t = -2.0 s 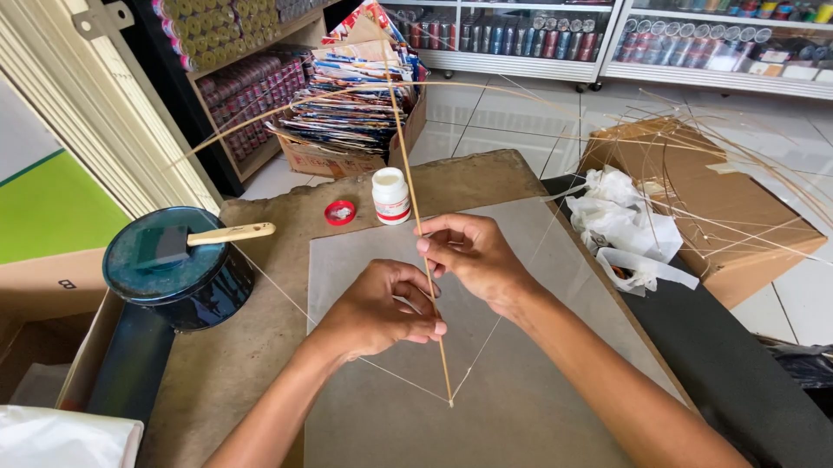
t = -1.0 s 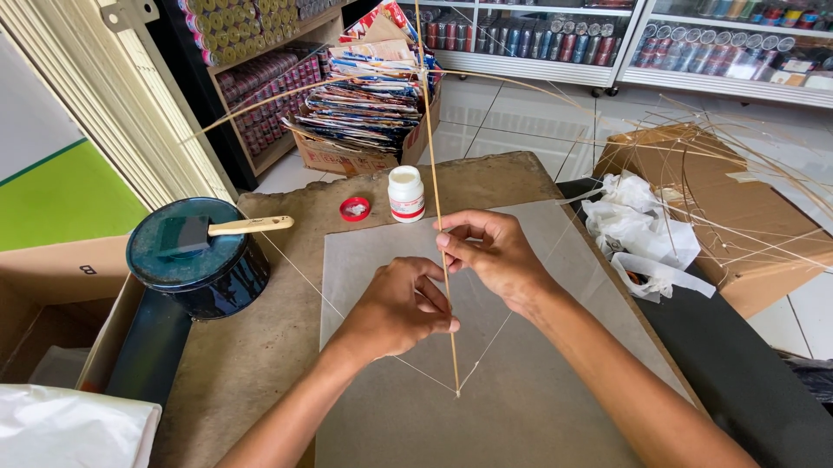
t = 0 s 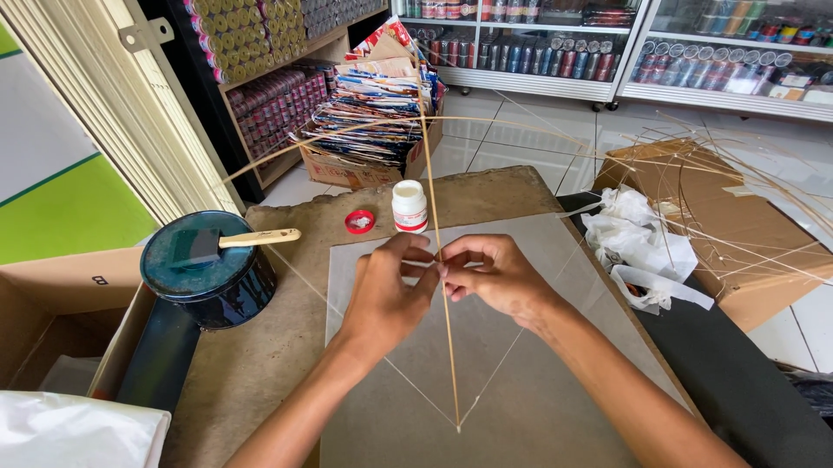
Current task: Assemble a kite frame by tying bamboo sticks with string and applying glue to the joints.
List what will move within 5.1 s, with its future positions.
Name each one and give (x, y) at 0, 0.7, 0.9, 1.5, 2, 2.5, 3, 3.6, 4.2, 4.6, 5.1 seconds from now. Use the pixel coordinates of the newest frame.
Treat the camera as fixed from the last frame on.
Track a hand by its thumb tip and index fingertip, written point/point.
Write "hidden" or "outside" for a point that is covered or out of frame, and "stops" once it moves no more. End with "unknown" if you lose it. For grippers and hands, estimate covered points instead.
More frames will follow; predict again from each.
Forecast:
bamboo kite frame with string: (436, 234) (439, 271) (443, 285) (445, 302) (446, 304) (447, 297) (452, 291) (448, 295) (441, 274) (446, 263) (451, 267)
left hand: (441, 272)/(432, 249) (444, 283)/(436, 268) (451, 301)/(444, 286) (436, 268)/(432, 260) (432, 258)/(435, 257) (421, 267)/(424, 256) (395, 256)/(405, 243) (417, 234)/(424, 235) (413, 210)/(425, 200) (406, 205)/(421, 190) (399, 204)/(408, 191)
right hand: (442, 275)/(433, 257) (446, 253)/(441, 238) (445, 257)/(440, 240) (446, 275)/(435, 253) (447, 283)/(436, 260) (450, 282)/(437, 254) (452, 276)/(441, 252) (456, 248)/(449, 229) (429, 212)/(419, 200) (433, 207)/(422, 201) (437, 199)/(430, 194)

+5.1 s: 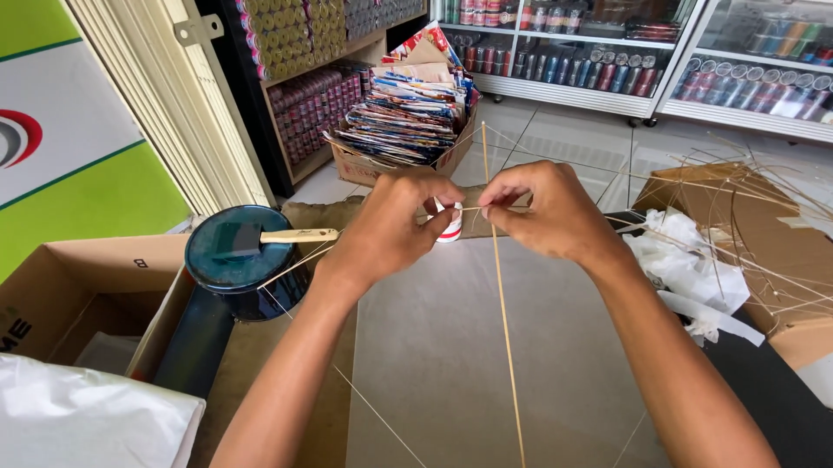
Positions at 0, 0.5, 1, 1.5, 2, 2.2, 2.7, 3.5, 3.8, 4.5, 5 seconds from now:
bamboo kite frame with string: (501, 286) (510, 279) (500, 269) (444, 288) (479, 274) (482, 273) (484, 270) (481, 271) (479, 270) (479, 277) (466, 281)
left hand: (452, 217)/(463, 204) (443, 212)/(452, 203) (416, 210)/(437, 202) (374, 220)/(394, 209) (375, 211)/(392, 190) (404, 223)/(426, 200) (408, 207)/(419, 195) (438, 225)/(447, 222) (459, 225)/(462, 209) (467, 211)/(466, 206) (457, 215)/(460, 208)
right hand: (490, 214)/(482, 208) (500, 209)/(493, 203) (482, 202)/(474, 196) (424, 224)/(406, 205) (467, 207)/(450, 195) (464, 205)/(449, 196) (478, 202)/(463, 198) (488, 200)/(470, 187) (486, 203)/(471, 188) (486, 205)/(473, 193) (470, 211)/(459, 201)

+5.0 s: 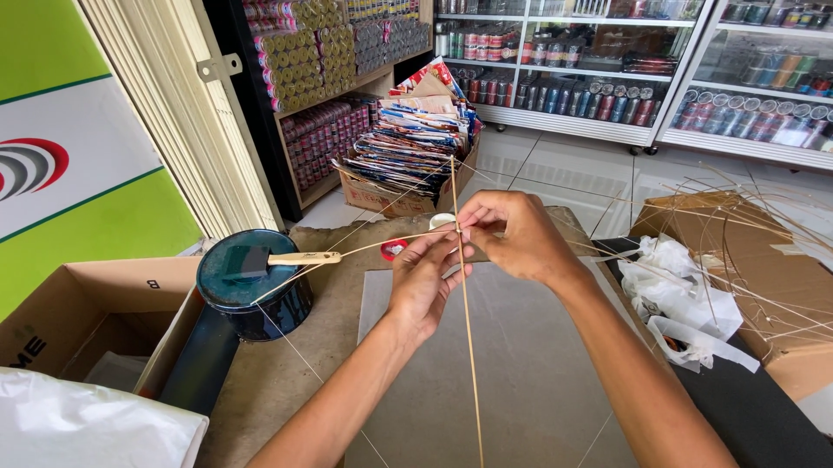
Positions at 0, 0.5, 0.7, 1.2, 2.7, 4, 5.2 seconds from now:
bamboo kite frame with string: (465, 299) (459, 311) (454, 315) stops
left hand: (456, 237)/(459, 231) (450, 247)/(450, 243) (448, 253)/(447, 250) (437, 261)/(437, 256) stops
right hand: (468, 233)/(458, 223) (463, 244)/(451, 238) (472, 223)/(460, 213) (450, 237)/(444, 215) (448, 246)/(447, 232) (448, 243)/(447, 229) (446, 257)/(447, 240)

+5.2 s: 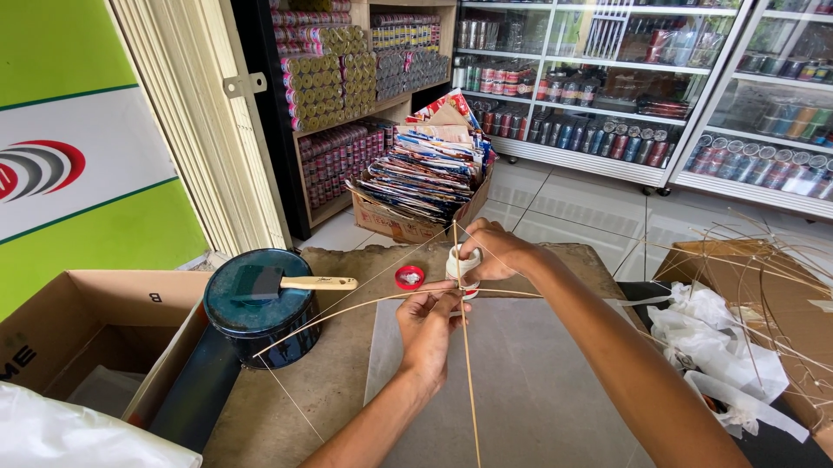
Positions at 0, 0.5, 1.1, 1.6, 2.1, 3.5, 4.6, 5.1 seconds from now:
right hand: (461, 288)/(463, 271) (462, 285)/(460, 266) (507, 245)/(499, 220) (483, 260)/(476, 225) (479, 249)/(469, 216) (476, 248)/(469, 214) (490, 242)/(468, 214) (492, 247)/(469, 218)

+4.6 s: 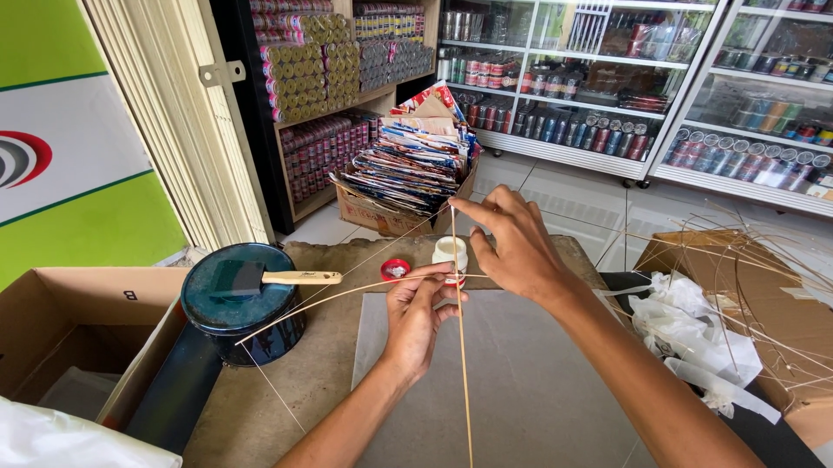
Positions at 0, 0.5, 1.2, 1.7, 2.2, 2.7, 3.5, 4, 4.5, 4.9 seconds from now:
right hand: (476, 233)/(454, 206) (478, 238)/(455, 210) (490, 286)/(461, 273) (485, 305)/(460, 301) (491, 301)/(458, 288) (491, 321)/(459, 315) (494, 313)/(458, 299) (500, 333)/(462, 317) (501, 321)/(464, 298) (505, 302)/(463, 298)

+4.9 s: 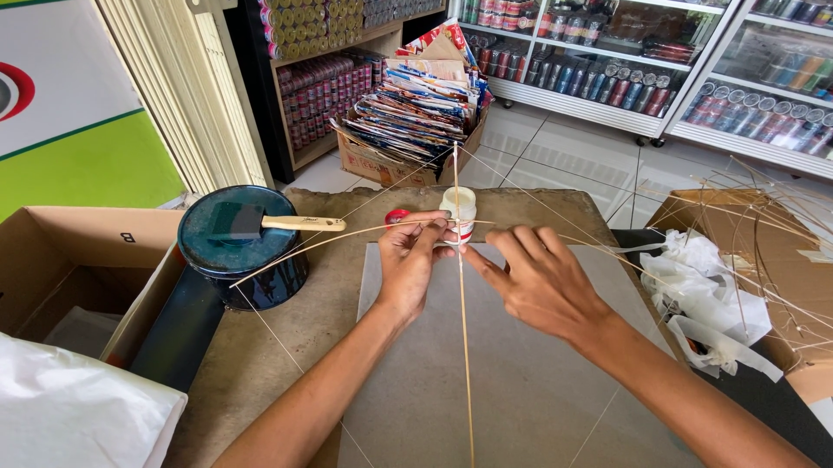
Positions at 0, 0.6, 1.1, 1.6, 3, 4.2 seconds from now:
right hand: (515, 257)/(471, 252) (509, 347)/(460, 362) (510, 334)/(466, 327) (507, 295)/(468, 271) (493, 285)/(464, 271) (505, 192)/(470, 165)

